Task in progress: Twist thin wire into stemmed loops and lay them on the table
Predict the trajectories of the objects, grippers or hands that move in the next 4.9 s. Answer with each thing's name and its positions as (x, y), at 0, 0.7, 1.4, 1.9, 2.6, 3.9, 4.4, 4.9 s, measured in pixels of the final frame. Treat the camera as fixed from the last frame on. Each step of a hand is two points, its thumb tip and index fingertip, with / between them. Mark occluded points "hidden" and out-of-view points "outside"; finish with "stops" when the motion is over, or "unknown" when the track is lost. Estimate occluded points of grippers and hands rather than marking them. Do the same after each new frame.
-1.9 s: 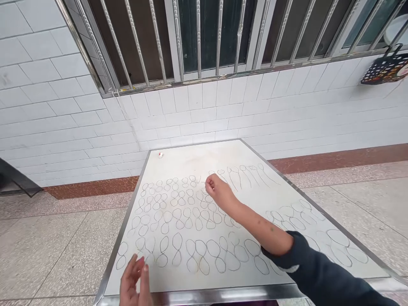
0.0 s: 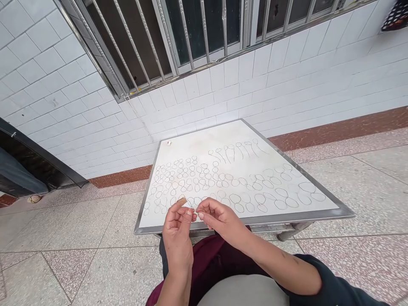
thin metal wire: (194, 211) (195, 217) (187, 218) (184, 221) (193, 217) (193, 220) stops
left hand: (189, 210)/(183, 201) (189, 210)/(183, 202) (180, 212)/(175, 202) (175, 213)/(170, 203) (191, 220)/(180, 204) (190, 219)/(182, 207) (190, 218)/(181, 207) (187, 217)/(179, 207)
right hand: (198, 213)/(199, 216) (202, 212)/(202, 217) (205, 223)/(195, 222) (208, 229)/(203, 232) (200, 217)/(195, 220) (200, 220)/(195, 223) (204, 222)/(196, 227) (204, 225)/(197, 227)

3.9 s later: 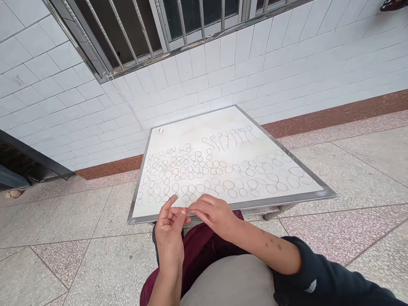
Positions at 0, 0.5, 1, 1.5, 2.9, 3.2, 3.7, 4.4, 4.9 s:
thin metal wire: (187, 209) (187, 212) (187, 211) (180, 214) (180, 213) (180, 214) (186, 215) stops
left hand: (184, 209)/(176, 196) (185, 208)/(175, 197) (181, 207)/(173, 197) (172, 208)/(161, 198) (177, 212)/(167, 202) (176, 212)/(166, 202) (182, 214)/(172, 200) stops
right hand: (195, 209)/(189, 212) (199, 211)/(191, 216) (199, 213)/(192, 216) (200, 218)/(195, 219) (191, 216)/(181, 220) (193, 217)/(183, 218) (193, 217)/(188, 218) (194, 216)/(192, 220) (194, 219)/(190, 223)

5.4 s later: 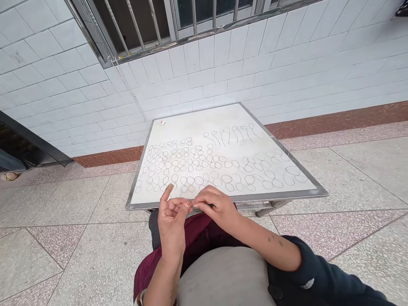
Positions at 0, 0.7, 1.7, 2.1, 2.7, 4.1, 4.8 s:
left hand: (186, 202)/(171, 186) (187, 202)/(184, 195) (185, 206)/(184, 199) (186, 206)/(185, 198) (183, 202)/(182, 196) (180, 202)/(180, 198) (181, 203)/(182, 201)
right hand: (197, 201)/(193, 207) (195, 203)/(196, 207) (194, 207)/(194, 210) (194, 209)/(193, 211) (196, 206)/(195, 204) (191, 206)/(193, 214) (190, 207)/(194, 214)

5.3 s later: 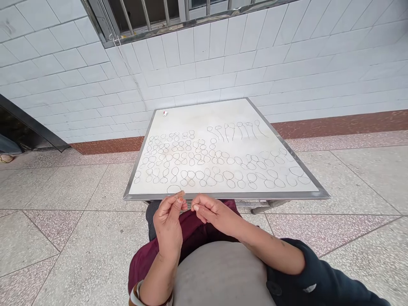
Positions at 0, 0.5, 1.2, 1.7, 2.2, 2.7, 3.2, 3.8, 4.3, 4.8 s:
thin metal wire: (187, 201) (187, 205) (187, 219) (193, 239) (218, 301) (218, 264) (204, 246) (192, 222) (186, 221) (185, 220)
left hand: (180, 199)/(181, 195) (179, 201)/(180, 197) (181, 213)/(185, 214) (188, 231)/(190, 224) (221, 270)/(228, 269) (218, 262)/(224, 260) (206, 249)/(185, 219) (193, 223)/(178, 203) (186, 222)/(174, 201) (188, 221)/(181, 203)
right hand: (192, 206)/(195, 213) (193, 210)/(196, 217) (198, 227)/(198, 232) (207, 243)/(201, 234) (207, 249)/(204, 243) (216, 245)/(214, 240) (203, 243)/(202, 237) (194, 218)/(184, 206) (184, 217)/(183, 215) (181, 221)/(182, 221)

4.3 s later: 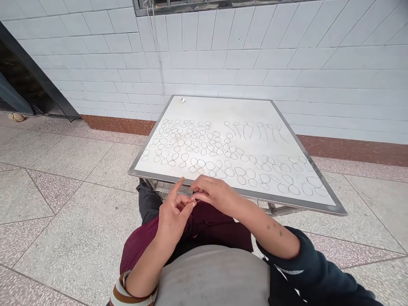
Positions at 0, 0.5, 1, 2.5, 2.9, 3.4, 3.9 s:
thin metal wire: (194, 201) (193, 200) (188, 198) (189, 191) (182, 191) (190, 183) (194, 181)
left hand: (195, 202)/(184, 180) (196, 201)/(190, 183) (191, 197)/(184, 182) (189, 192)/(180, 181) (179, 177)/(172, 169) (187, 169)/(183, 162) (191, 166)/(187, 159)
right hand: (193, 195)/(192, 195) (191, 198)/(190, 200) (186, 196)/(184, 198) (192, 177)/(184, 186) (181, 198)/(185, 196) (191, 188)/(192, 189) (194, 188)/(195, 187)

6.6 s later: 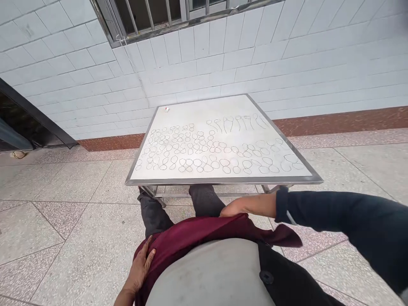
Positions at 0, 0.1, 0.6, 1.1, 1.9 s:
left hand: (154, 248)/(151, 235) (161, 247)/(160, 233) (151, 259)/(150, 244) unknown

